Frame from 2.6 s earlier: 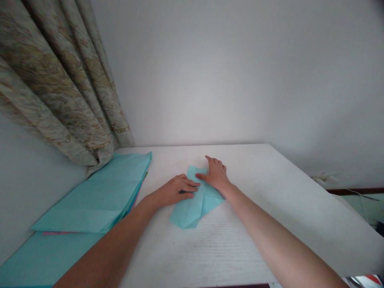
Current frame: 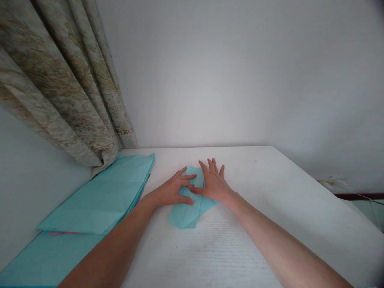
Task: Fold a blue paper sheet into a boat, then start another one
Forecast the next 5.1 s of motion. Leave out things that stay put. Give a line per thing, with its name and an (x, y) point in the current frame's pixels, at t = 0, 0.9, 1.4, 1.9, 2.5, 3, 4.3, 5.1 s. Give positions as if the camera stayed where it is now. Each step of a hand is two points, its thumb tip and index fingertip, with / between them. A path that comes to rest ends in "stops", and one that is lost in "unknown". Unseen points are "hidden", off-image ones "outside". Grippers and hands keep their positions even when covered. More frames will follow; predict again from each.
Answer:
left hand: (192, 206)/(194, 193) (187, 192)/(188, 193) (188, 191)/(188, 193) (189, 191)/(193, 190) (190, 199)/(196, 181) (191, 205)/(197, 178) (192, 207)/(200, 187) (192, 207)/(201, 188)

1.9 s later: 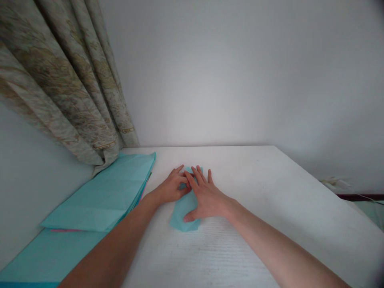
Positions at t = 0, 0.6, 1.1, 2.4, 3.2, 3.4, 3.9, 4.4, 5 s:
left hand: (190, 190)/(194, 189) (191, 198)/(197, 181) (192, 204)/(198, 177) (193, 206)/(201, 186) stops
right hand: (186, 223)/(186, 172) (190, 207)/(198, 163) (192, 196)/(197, 165) (203, 173)/(206, 165) (205, 171)/(206, 165) (205, 173)/(206, 164) (205, 182)/(205, 166) (206, 172)/(207, 163) (199, 181)/(205, 163)

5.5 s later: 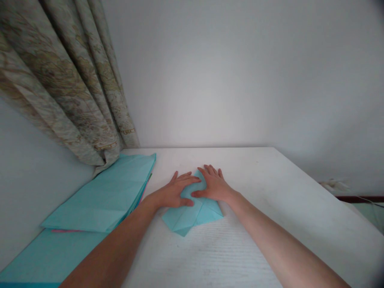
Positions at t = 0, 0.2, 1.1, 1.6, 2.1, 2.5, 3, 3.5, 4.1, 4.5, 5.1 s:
folded light blue paper sheet: (196, 204) (196, 204) (195, 201) (196, 191) (195, 193) (195, 194) (195, 193) (197, 192) (198, 193) (198, 193) (193, 202)
left hand: (195, 206)/(201, 181) (195, 207)/(202, 183) (191, 193)/(195, 183) (192, 191)/(194, 178) stops
right hand: (192, 196)/(199, 168) (193, 200)/(198, 167) (192, 199)/(198, 164) (191, 198)/(200, 163) (192, 218)/(191, 169) (193, 223)/(189, 172) (195, 222)/(189, 172) (203, 220)/(194, 172) (203, 215)/(197, 168) (200, 192)/(206, 162) (196, 195)/(205, 163)

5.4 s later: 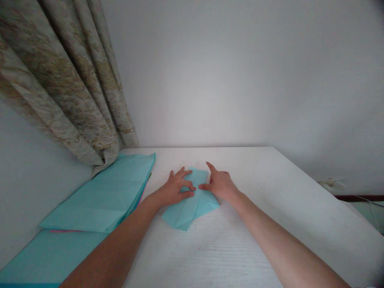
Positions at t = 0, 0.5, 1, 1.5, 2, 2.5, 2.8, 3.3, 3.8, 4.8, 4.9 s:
folded light blue paper sheet: (194, 201) (194, 208) (193, 208) (193, 208) (193, 208) (194, 208) (194, 208) (193, 208) (192, 209) (185, 210) (186, 209)
left hand: (194, 195)/(194, 192) (192, 201)/(194, 201) (192, 202)/(194, 202) (193, 203)/(194, 200) (195, 202)/(195, 184) (195, 202)/(194, 182) (190, 187)/(194, 182) (188, 186)/(193, 182) (188, 186)/(193, 182) (189, 187)/(193, 178) (189, 186)/(193, 178)
right hand: (199, 186)/(207, 162) (201, 186)/(206, 163) (205, 177)/(201, 170) (205, 178)/(198, 175) (206, 181)/(197, 174) (204, 183)/(196, 176) (199, 189)/(194, 182) (196, 197)/(193, 193) (194, 206)/(191, 204) (187, 244)/(179, 238) (187, 245)/(178, 237)

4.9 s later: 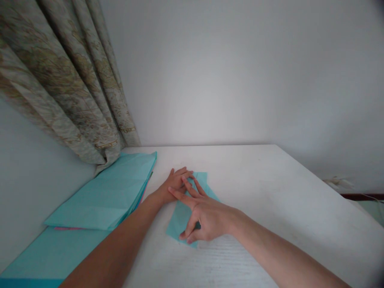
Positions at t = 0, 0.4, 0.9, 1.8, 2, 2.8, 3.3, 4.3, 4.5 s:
folded light blue paper sheet: (187, 208) (191, 199) (195, 198) (189, 186) (188, 176) (192, 171) (196, 184) (194, 195) (194, 195)
left hand: (190, 185)/(194, 177) (186, 180)/(191, 173) (186, 183)/(194, 183) (194, 178)/(194, 182) (193, 176)/(195, 174) (170, 158)/(187, 164) (191, 176)/(193, 175) (194, 186)/(196, 186) (191, 179)/(193, 183)
right hand: (189, 243)/(179, 236) (197, 211)/(192, 205) (204, 183)/(203, 181) (208, 165)/(200, 167) (200, 175)/(195, 167) (199, 176)/(196, 174) (200, 178)/(200, 177) (197, 179)/(200, 184) (197, 179)/(203, 184)

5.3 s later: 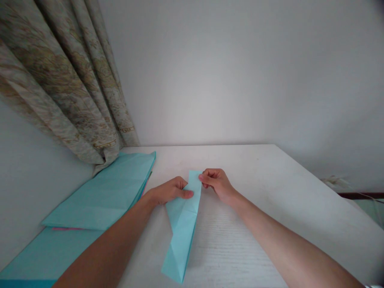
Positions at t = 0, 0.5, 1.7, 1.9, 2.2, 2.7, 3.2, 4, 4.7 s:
folded light blue paper sheet: (184, 218) (184, 217) (181, 222) (184, 216) (187, 207) (189, 189) (191, 173) (186, 155) (187, 152)
left hand: (193, 196)/(190, 203) (194, 197)/(192, 203) (196, 201)/(189, 207) (196, 195)/(189, 202) (195, 186)/(192, 194) (189, 172)/(187, 179) (192, 173)/(192, 169) (191, 170)/(188, 174) (193, 172)/(190, 177)
right hand: (199, 176)/(204, 184) (200, 173)/(207, 186) (202, 171)/(206, 193) (198, 175)/(206, 191) (195, 180)/(204, 193) (193, 184)/(205, 191) (198, 172)/(203, 183) (192, 185)/(196, 191) (194, 184)/(197, 188)

